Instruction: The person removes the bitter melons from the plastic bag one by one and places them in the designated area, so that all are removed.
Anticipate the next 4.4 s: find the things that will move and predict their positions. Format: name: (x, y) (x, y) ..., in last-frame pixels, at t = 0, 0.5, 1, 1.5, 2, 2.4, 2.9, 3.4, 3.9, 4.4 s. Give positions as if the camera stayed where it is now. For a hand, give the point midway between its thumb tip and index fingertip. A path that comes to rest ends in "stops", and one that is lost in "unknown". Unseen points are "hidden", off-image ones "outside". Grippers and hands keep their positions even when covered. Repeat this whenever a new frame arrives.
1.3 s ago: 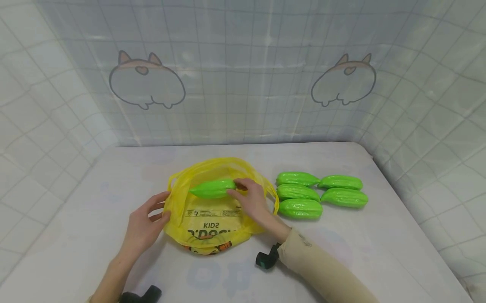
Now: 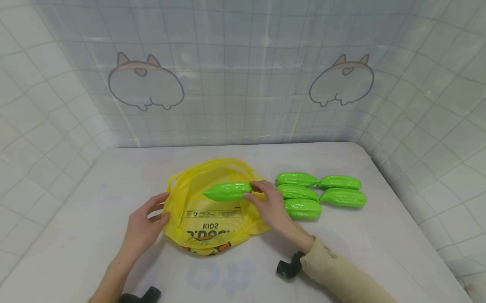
green bitter melon: (229, 191) (242, 190) (258, 191) (274, 192) (292, 193) (308, 194) (326, 196) (342, 201) (349, 209) (347, 212)
right hand: (240, 190) (253, 190) (270, 192) (286, 194) (306, 197) (322, 199) (342, 201) (358, 208) (365, 214) (364, 216)

